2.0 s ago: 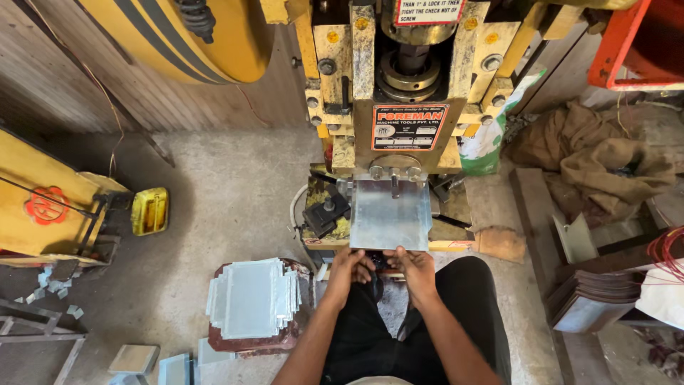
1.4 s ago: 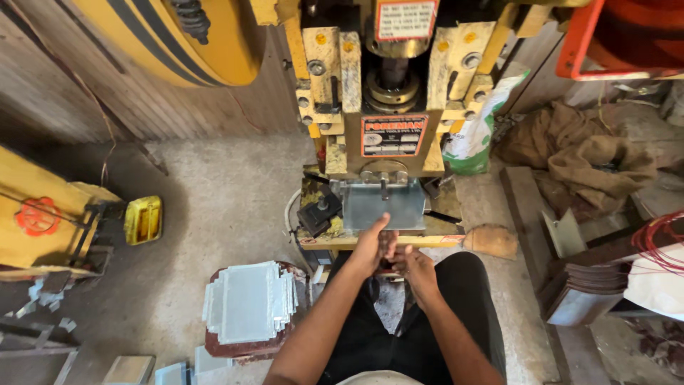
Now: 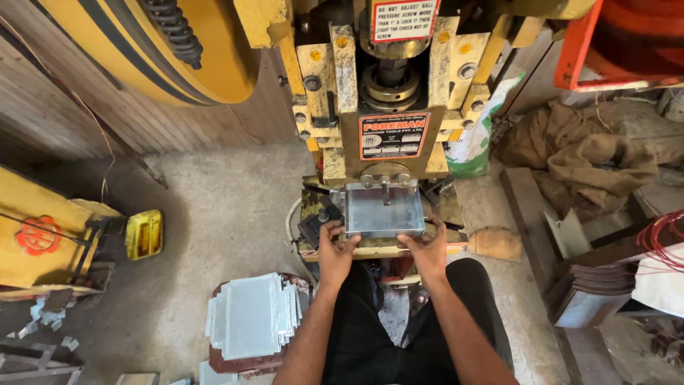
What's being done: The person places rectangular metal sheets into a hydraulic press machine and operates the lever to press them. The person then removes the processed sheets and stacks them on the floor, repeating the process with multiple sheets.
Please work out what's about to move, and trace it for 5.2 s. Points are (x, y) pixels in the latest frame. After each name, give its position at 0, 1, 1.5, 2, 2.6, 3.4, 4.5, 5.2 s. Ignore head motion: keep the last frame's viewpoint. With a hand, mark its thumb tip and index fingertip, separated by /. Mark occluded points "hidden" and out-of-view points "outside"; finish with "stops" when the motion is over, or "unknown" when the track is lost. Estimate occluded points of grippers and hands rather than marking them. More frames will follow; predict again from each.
notched metal sheet folded into a tray: (385, 211) (359, 272) outside outside stops
notched metal sheet folded into a tray: (249, 315) (249, 315) (249, 315) (249, 315) (244, 318) (367, 282) (384, 238) (395, 236)
left hand: (359, 238)/(340, 224) (320, 287)/(328, 288) outside (288, 320)/(276, 301) (243, 340)/(208, 362) (335, 287)/(347, 276) (330, 248)/(355, 251) (329, 258)/(364, 248)
right hand: (401, 238)/(427, 216) (389, 271)/(395, 259) (323, 338)/(317, 332) (345, 315)/(340, 310) (370, 304)/(365, 302) (416, 288)/(402, 275) (441, 238)/(425, 231) (436, 243)/(433, 237)

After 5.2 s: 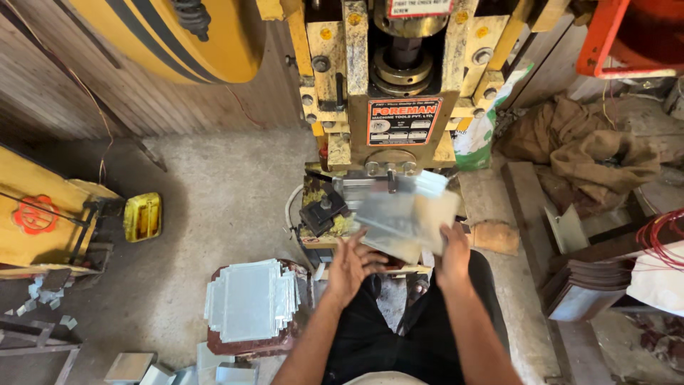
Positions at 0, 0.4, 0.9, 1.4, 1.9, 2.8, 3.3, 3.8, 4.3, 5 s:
notched metal sheet folded into a tray: (404, 217) (390, 228) (390, 219) (392, 214) (396, 209) (385, 212) (393, 207) (389, 208) (393, 201) (389, 191)
left hand: (336, 237)/(370, 228) (370, 255)/(372, 239) (351, 242)/(354, 232) (348, 229)/(359, 229) (331, 225)/(358, 224) (357, 238)/(358, 229) (377, 266)/(386, 269) (391, 228)/(397, 243) (347, 229)/(357, 216) (357, 222)/(347, 201)
right hand: (443, 225)/(440, 219) (431, 269)/(423, 262) (426, 240)/(433, 221) (445, 219)/(431, 212) (454, 199)/(427, 203) (394, 244)/(390, 246) (401, 240)/(394, 238) (441, 238)/(413, 238) (439, 219)/(436, 201) (408, 221)/(425, 198)

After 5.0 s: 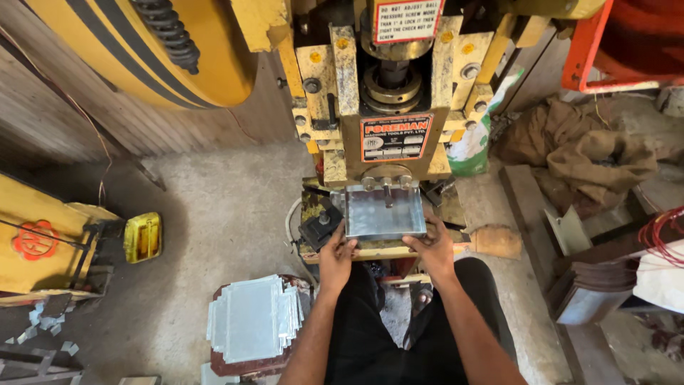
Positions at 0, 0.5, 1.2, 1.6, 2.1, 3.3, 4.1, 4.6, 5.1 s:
notched metal sheet folded into a tray: (385, 212) (387, 206) (388, 252) (303, 331) hidden outside stops
notched metal sheet folded into a tray: (250, 318) (250, 318) (250, 318) (250, 318) (250, 318) (234, 320) (395, 279) (382, 262) (388, 254)
left hand: (355, 244)/(345, 224) (358, 237)/(340, 230) (341, 269)/(352, 274) (286, 360)/(292, 359) (224, 381)/(218, 375) (233, 329)/(232, 329) (347, 280)/(344, 271) (350, 274)/(351, 269) (352, 281)/(356, 284)
right hand: (405, 241)/(421, 217) (408, 236)/(428, 213) (428, 257)/(433, 245) (360, 312)/(351, 307) (331, 324)/(323, 322) (348, 305)/(340, 307) (446, 307)/(440, 271) (420, 283)/(414, 257) (425, 266)/(421, 245)

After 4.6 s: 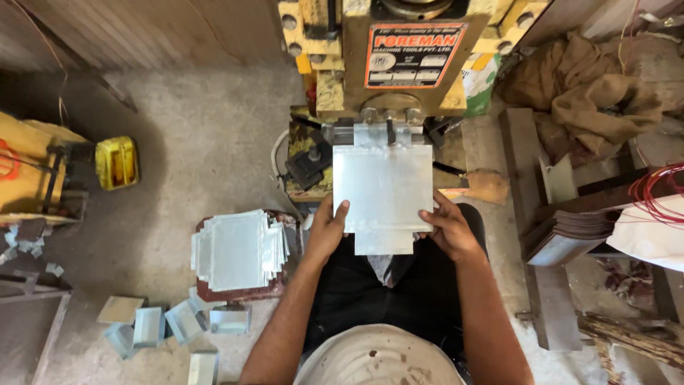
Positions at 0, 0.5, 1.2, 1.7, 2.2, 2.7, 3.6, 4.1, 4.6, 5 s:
notched metal sheet folded into a tray: (383, 189) (388, 182) (391, 173) (393, 155) (404, 184) (396, 187) (390, 169) (395, 161) (393, 163) (387, 164)
left hand: (346, 201)/(346, 196) (348, 209)/(351, 212) (334, 187)/(351, 195) (324, 183)/(354, 181) (357, 199)/(388, 190) (360, 181)/(359, 175) (336, 186)/(347, 186) (325, 182)/(350, 179) (360, 192)/(366, 186) (361, 193)/(357, 177)
right hand: (420, 213)/(415, 186) (427, 196)/(423, 174) (452, 170)/(434, 162) (471, 157)/(441, 159) (402, 263)/(381, 266) (450, 212)/(447, 199) (453, 192)/(424, 195) (459, 168)/(429, 173) (409, 201)/(401, 199) (393, 202)/(385, 200)

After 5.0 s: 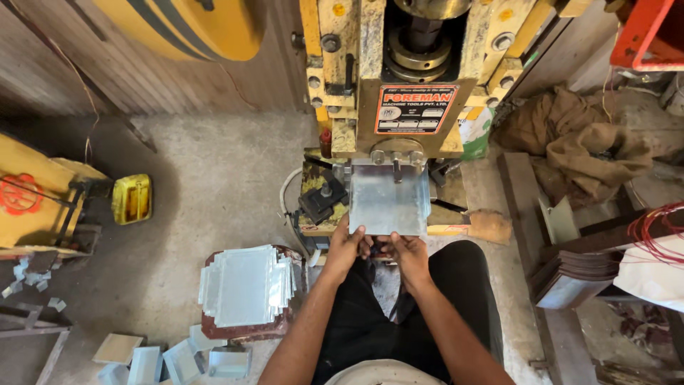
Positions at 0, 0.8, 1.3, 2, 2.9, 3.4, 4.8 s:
notched metal sheet folded into a tray: (388, 200) (385, 189) (400, 227) (389, 185) (388, 201) (344, 265) outside
left hand: (364, 227)/(360, 212) (389, 200)/(396, 215) (336, 202)/(367, 213) (360, 213)/(347, 189) (346, 224)/(344, 211) (311, 272)/(307, 268) (288, 286)/(281, 268)
right hand: (394, 236)/(386, 234) (407, 233)/(400, 234) (464, 211)/(433, 192) (404, 213)/(427, 186) (433, 220)/(429, 208) (371, 267)/(374, 247) (327, 297)/(321, 290)

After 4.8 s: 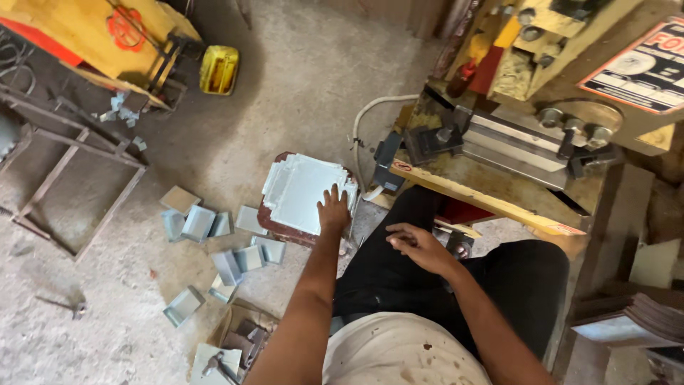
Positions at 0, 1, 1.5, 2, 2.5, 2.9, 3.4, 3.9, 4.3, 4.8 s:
notched metal sheet: (306, 194) (303, 164) (457, 223) (502, 186) (506, 166) (519, 150) (543, 176) (501, 182) (501, 171) (504, 163)
left hand: (346, 211)/(344, 191) (299, 185)/(296, 188) (423, 211)/(442, 204) (445, 200)/(447, 207) (451, 174)/(457, 173) (434, 159)/(456, 170) (460, 184)/(491, 183) (458, 174)/(457, 181) (452, 179)/(459, 175) (434, 158)/(452, 175)
right hand: (394, 241)/(388, 231) (410, 227)/(399, 221) (506, 261)/(497, 221) (529, 234)/(547, 199) (553, 206)/(560, 185) (589, 206)/(564, 187) (546, 227)/(531, 210) (550, 230)/(560, 213) (544, 209)/(548, 194) (569, 196)/(549, 186)

